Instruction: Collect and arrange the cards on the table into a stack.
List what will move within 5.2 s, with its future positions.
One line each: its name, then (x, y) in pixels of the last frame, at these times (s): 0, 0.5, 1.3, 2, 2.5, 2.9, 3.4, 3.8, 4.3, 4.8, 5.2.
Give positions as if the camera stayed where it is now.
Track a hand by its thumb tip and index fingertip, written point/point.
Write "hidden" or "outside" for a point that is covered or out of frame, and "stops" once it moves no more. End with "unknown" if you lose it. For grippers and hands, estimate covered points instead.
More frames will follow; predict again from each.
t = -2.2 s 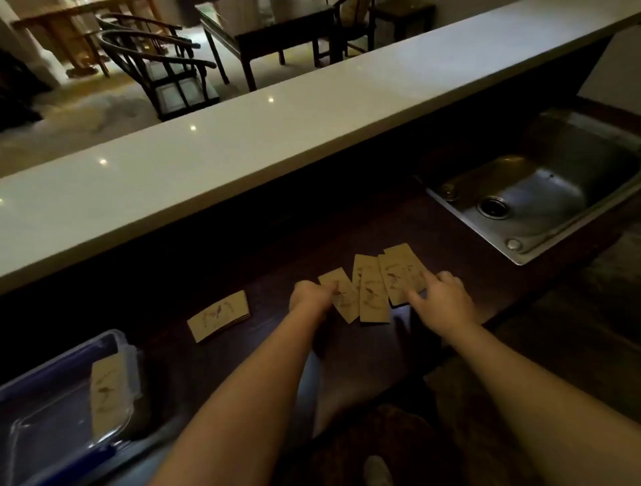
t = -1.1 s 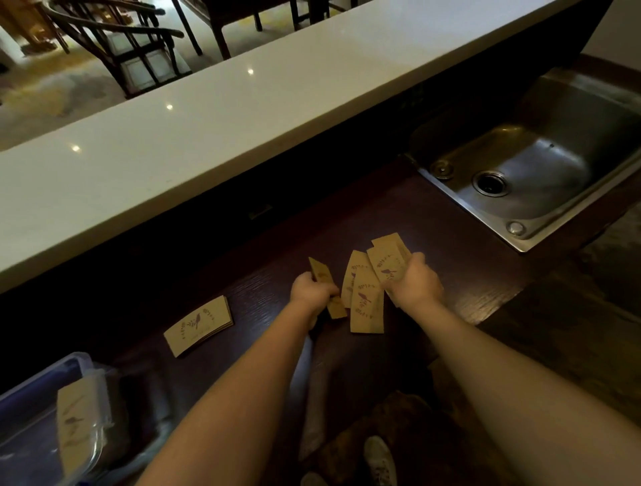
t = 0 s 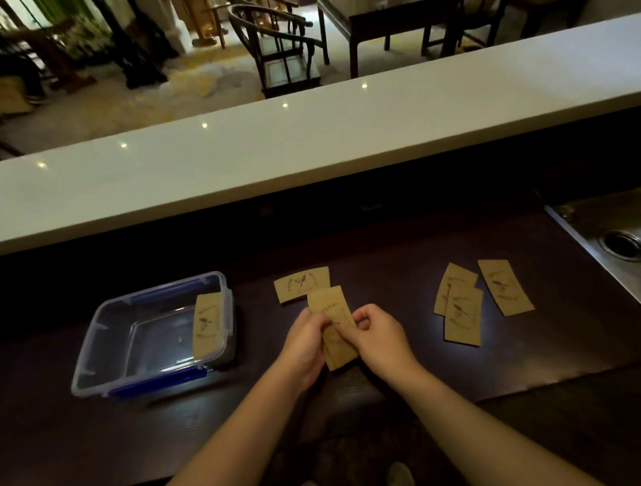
stack of brown cards: (333, 331) (330, 332) (324, 341) (321, 341) (310, 336) (315, 334) (318, 338) (315, 336) stops
brown printed card: (463, 315) (461, 312) (349, 331) hidden hidden hidden hidden hidden hidden hidden hidden
brown printed card: (454, 285) (454, 285) (454, 285) (454, 285) (448, 286) (358, 295) hidden hidden hidden hidden hidden
brown printed card: (506, 287) (506, 287) (506, 287) (506, 287) (506, 287) (506, 287) (506, 287) (506, 287) (497, 281) (339, 320) hidden
left hand: (329, 319)/(335, 307) (325, 323)/(335, 313) (321, 330)/(328, 319) (313, 330)/(318, 323) (301, 323)/(306, 314) (306, 322)/(313, 312) (313, 325)/(315, 317) (309, 321)/(314, 315) (306, 319)/(311, 312) (306, 315)/(315, 308) (309, 322)/(311, 312)
right hand: (335, 324)/(349, 324) (460, 308)/(470, 313) (357, 328)/(359, 322) (375, 301)/(380, 308) (436, 302)/(467, 305) (365, 303)/(362, 293) (325, 338)/(319, 328) (406, 279)/(412, 272) (499, 298)/(525, 297) (349, 328)/(345, 316) (316, 346)/(323, 327)

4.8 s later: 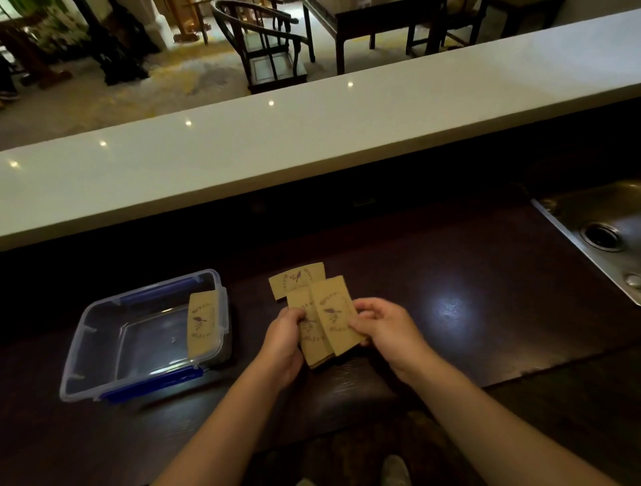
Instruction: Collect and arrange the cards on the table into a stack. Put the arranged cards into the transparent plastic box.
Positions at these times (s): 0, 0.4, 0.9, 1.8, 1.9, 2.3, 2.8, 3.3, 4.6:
stack of brown cards: (309, 329) (310, 333) (320, 346) (302, 286) (302, 280) (300, 276) (300, 277) (305, 283) (310, 283)
left hand: (304, 310)/(313, 304) (307, 317)/(309, 308) (327, 327)/(329, 319) (299, 313)/(290, 265) (295, 300)/(289, 262) (295, 297)/(286, 265) (300, 284)/(289, 272) (304, 296)/(289, 277) (305, 296)/(282, 269)
right hand: (348, 322)/(344, 310) (316, 341)/(322, 322) (326, 324)/(320, 310) (317, 305)/(308, 260) (314, 296)/(305, 253) (311, 288)/(300, 247) (316, 288)/(300, 252) (311, 297)/(293, 256) (330, 290)/(329, 257)

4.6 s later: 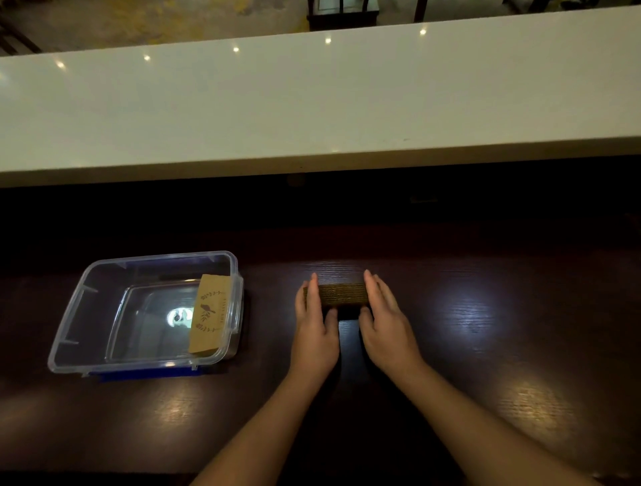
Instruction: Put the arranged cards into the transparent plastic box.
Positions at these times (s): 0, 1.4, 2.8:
stack of brown cards: (340, 295) (262, 302) (186, 318)
left hand: (332, 308)/(310, 271) (257, 307)/(262, 298) (181, 318)/(180, 310)
right hand: (362, 307)/(369, 267) (261, 278)/(254, 231) (218, 298)/(206, 288)

